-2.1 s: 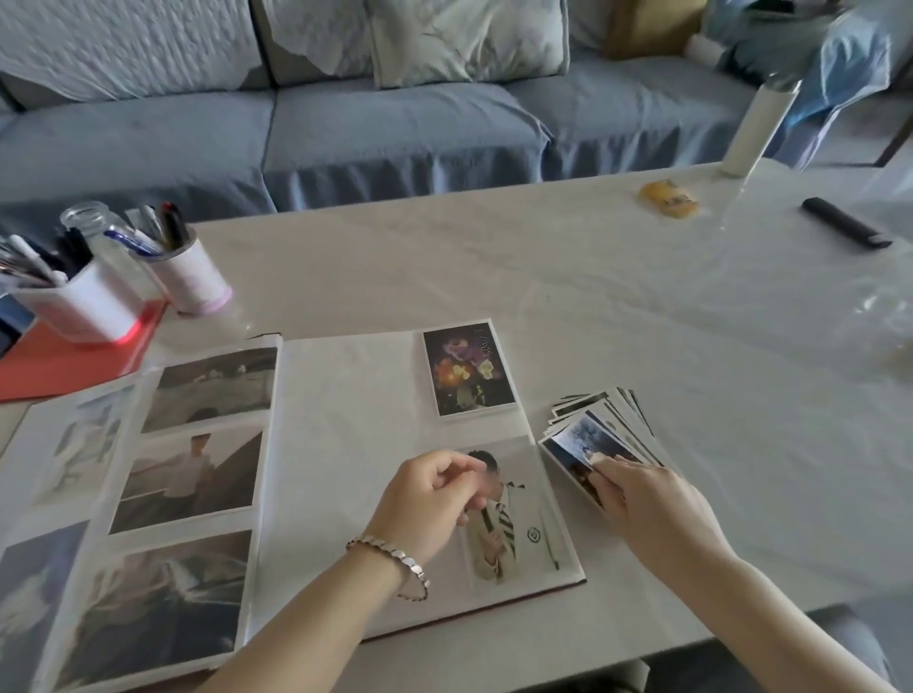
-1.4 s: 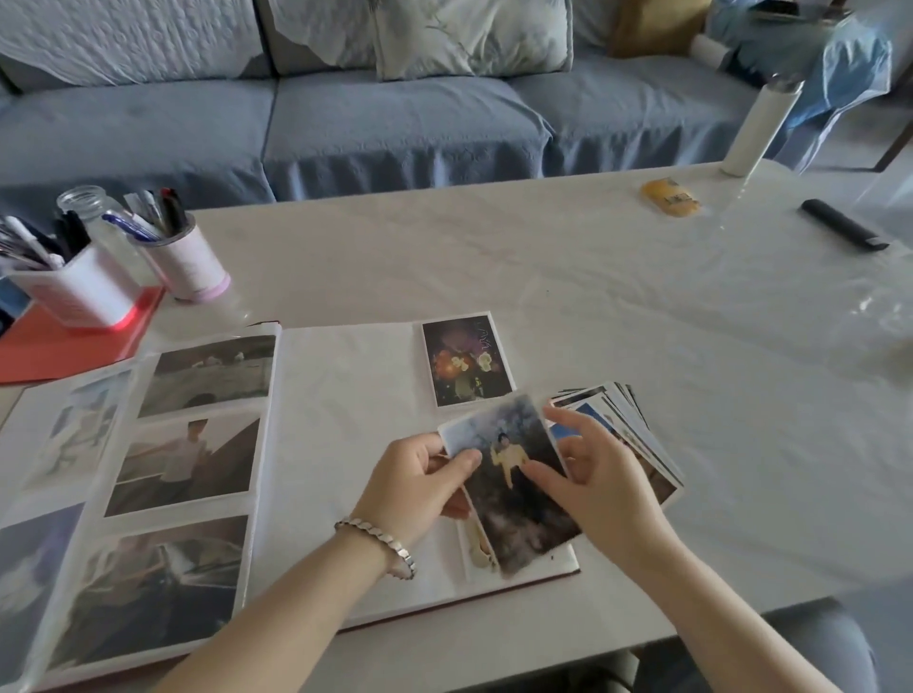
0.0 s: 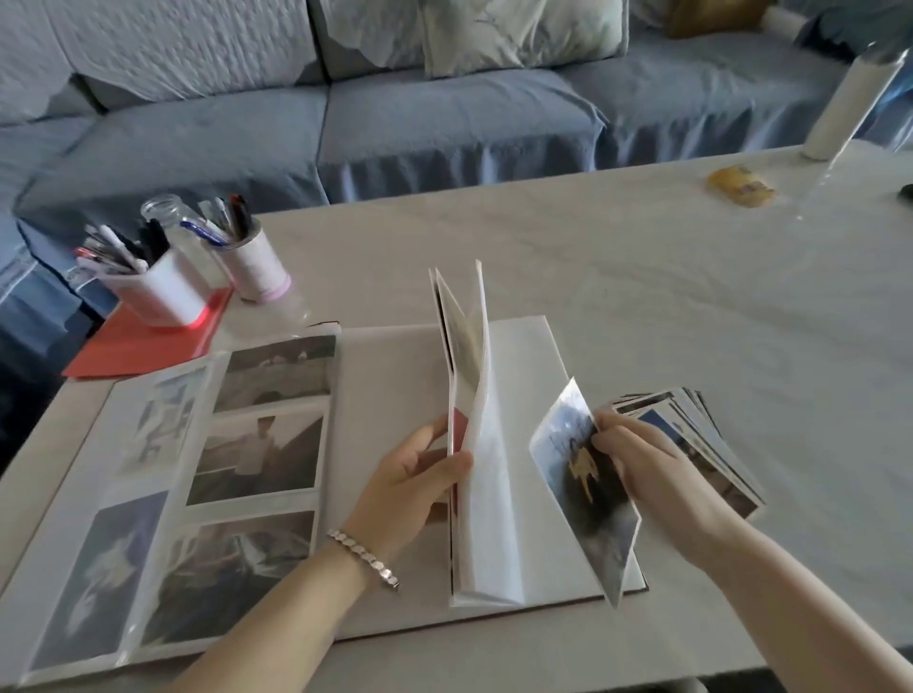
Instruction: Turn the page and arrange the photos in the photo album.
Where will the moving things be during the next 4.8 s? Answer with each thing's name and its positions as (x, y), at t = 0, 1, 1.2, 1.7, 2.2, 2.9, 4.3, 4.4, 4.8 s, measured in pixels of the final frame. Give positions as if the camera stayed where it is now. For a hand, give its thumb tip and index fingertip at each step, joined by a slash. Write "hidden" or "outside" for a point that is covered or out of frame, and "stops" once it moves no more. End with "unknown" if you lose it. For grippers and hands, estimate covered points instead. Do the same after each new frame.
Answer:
photo of person in yellow jacket: (588, 489) (517, 458) (458, 428) (437, 388) (434, 383) (466, 395) (419, 376) (421, 379) (451, 384)
left hand: (472, 449)/(474, 411) (491, 430)/(470, 422) (433, 398)/(426, 393) (412, 359)/(406, 346) (405, 351)/(393, 334) (451, 352)/(438, 371) (381, 352)/(397, 362) (383, 353)/(397, 379) (419, 345)/(417, 362)
right hand: (578, 435)/(581, 465) (541, 413)/(528, 441) (533, 373)/(522, 367) (489, 381)/(507, 328) (503, 385)/(493, 382) (505, 395)/(499, 379) (474, 373)/(517, 325) (477, 373)/(514, 327) (495, 369)/(515, 327)

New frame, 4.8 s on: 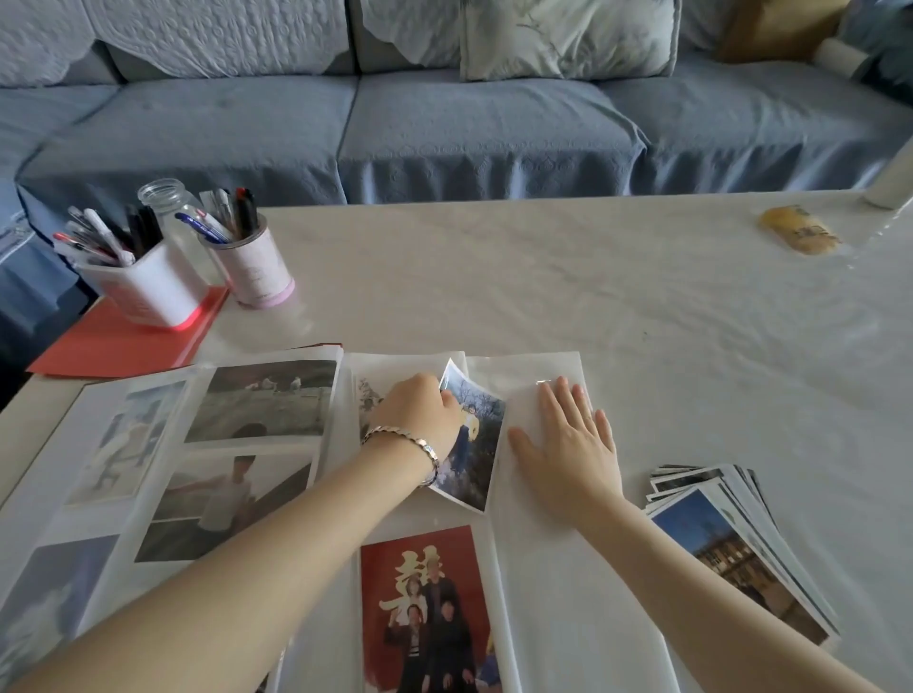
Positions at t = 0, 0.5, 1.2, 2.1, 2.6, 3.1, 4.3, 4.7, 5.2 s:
photo of person in yellow jacket: (465, 436) (490, 406) (522, 422) (528, 421) (550, 421) (551, 423) stops
photo of building under blue sky: (735, 566) (735, 566) (735, 566) (735, 566) (735, 566) (735, 566) (771, 603) (487, 543) (442, 531)
left hand: (431, 384)/(429, 408) (459, 360)/(458, 378) (476, 403)/(481, 395) (483, 421)/(484, 412) (508, 395)/(512, 408) (521, 436)/(492, 392) (540, 571)/(522, 502) (461, 503)/(460, 557) (426, 496)/(410, 531)
right hand: (517, 420)/(543, 371) (532, 442)/(549, 389) (551, 474)/(553, 417) (540, 488)/(550, 420) (537, 499)/(576, 405) (535, 497)/(579, 400) (724, 564)/(699, 539) (514, 590)/(509, 529) outside/(440, 651)

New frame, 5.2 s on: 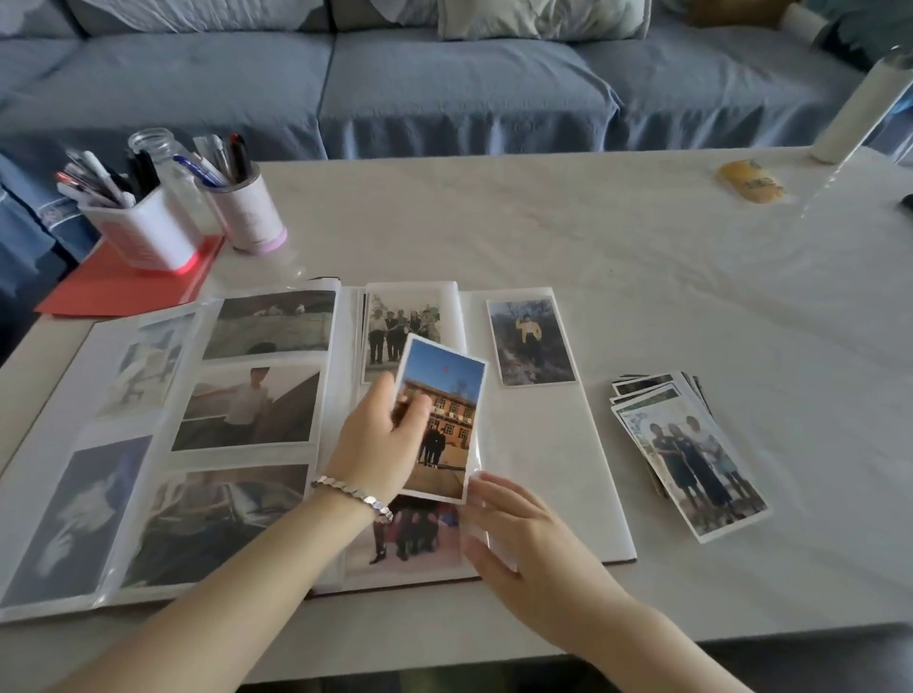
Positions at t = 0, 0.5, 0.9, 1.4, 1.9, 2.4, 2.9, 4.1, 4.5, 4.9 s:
photo of building under blue sky: (435, 420) (429, 430) (455, 456) (466, 472) (485, 449) (458, 448) (428, 444) (474, 448) (472, 455) (480, 455)
left hand: (422, 388)/(410, 413) (413, 408)/(407, 419) (440, 426)/(440, 427) (444, 434)/(438, 430) (470, 415)/(464, 411) (449, 421)/(443, 425) (424, 415)/(421, 409) (454, 409)/(455, 424) (458, 425)/(452, 432) (460, 421)/(451, 426)
right hand: (457, 525)/(437, 505) (498, 479)/(548, 399) (514, 470)/(544, 399) (516, 471)/(544, 398) (519, 472)/(544, 398) (536, 462)/(544, 397) (525, 461)/(489, 438) (531, 434)/(538, 408) (529, 437)/(534, 412) (467, 535)/(468, 432)

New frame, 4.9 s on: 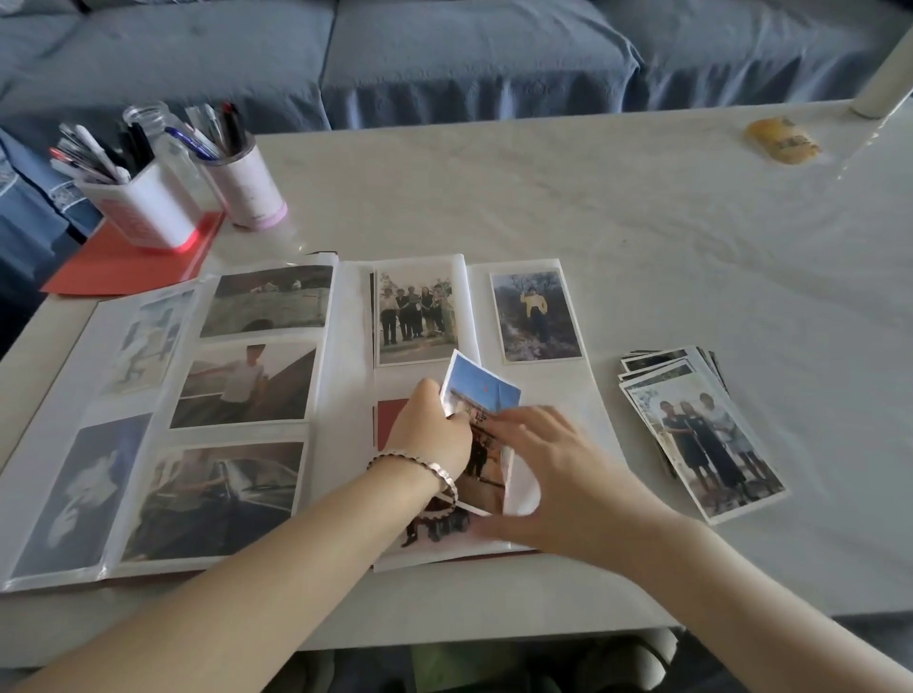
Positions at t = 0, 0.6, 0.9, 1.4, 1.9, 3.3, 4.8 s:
photo of building under blue sky: (479, 433) (467, 440) (464, 441) (459, 439) (467, 446) (557, 458) (562, 456)
left hand: (459, 398)/(450, 404) (480, 570)/(488, 486) (438, 551)/(466, 467) (458, 402)/(431, 455) (452, 427)/(426, 447) (518, 421)/(503, 441) (548, 432)/(521, 383)
right hand: (462, 514)/(466, 409) (479, 500)/(483, 452) (479, 502)/(487, 465) (477, 493)/(484, 474) (528, 493)/(539, 450) (585, 455)/(584, 411) (586, 452)/(582, 410)

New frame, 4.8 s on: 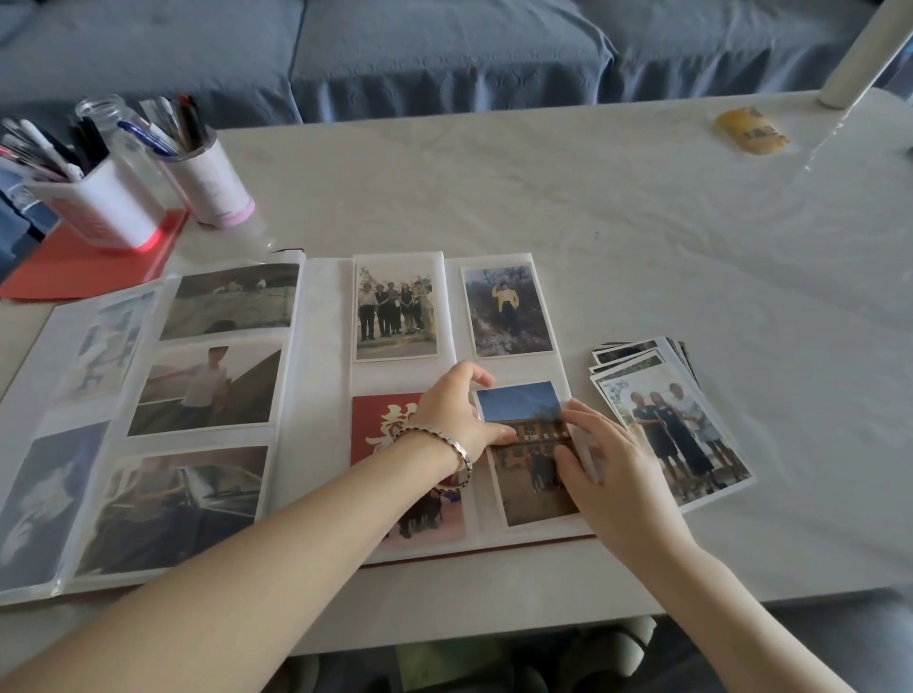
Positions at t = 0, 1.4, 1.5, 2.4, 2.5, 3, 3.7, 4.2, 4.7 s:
photo of person in yellow jacket: (506, 309) (506, 309) (506, 309) (506, 309) (506, 309) (506, 309) (506, 309) (496, 286) hidden
photo of building under blue sky: (529, 451) (537, 451) (538, 453) (556, 469) (556, 469) (556, 469) (556, 469) hidden hidden
photo of three women: (675, 429) (675, 429) (675, 429) (661, 419) (658, 421) (598, 425) (716, 377) (658, 363) (555, 372)
left hand: (520, 427)/(493, 379) (507, 467)/(500, 440) (504, 473)/(498, 442) (519, 428)/(514, 412) (557, 425)/(544, 419) (564, 380)/(569, 398) (587, 403)/(541, 382) (543, 376)/(504, 357) (356, 407)/(332, 345)
right hand: (558, 446)/(554, 403) (554, 457)/(551, 408) (569, 447)/(567, 398) (644, 421)/(633, 404) (634, 425)/(626, 405) (589, 419)/(608, 357) (739, 360)/(728, 355) (685, 338)/(679, 323) (578, 349)/(567, 344)

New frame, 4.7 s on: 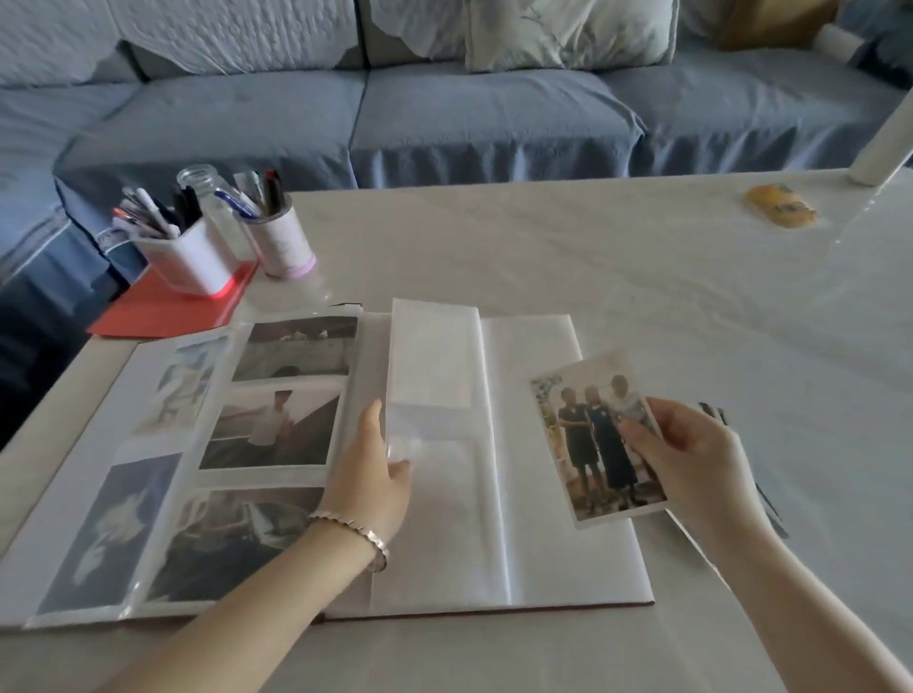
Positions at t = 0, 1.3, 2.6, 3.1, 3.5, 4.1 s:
photo of three women: (599, 436) (527, 339) (466, 361) (447, 365) (441, 361) (433, 368)
left hand: (405, 456)/(386, 395) (459, 371)/(434, 325) (461, 367)/(443, 331) (468, 428)/(396, 348) (464, 431)/(389, 355) (466, 434)/(391, 355)
right hand: (621, 415)/(610, 410) (543, 342)/(550, 337) (493, 348)/(486, 358) (479, 348)/(477, 356) (481, 355)/(475, 363) (464, 368)/(476, 379)

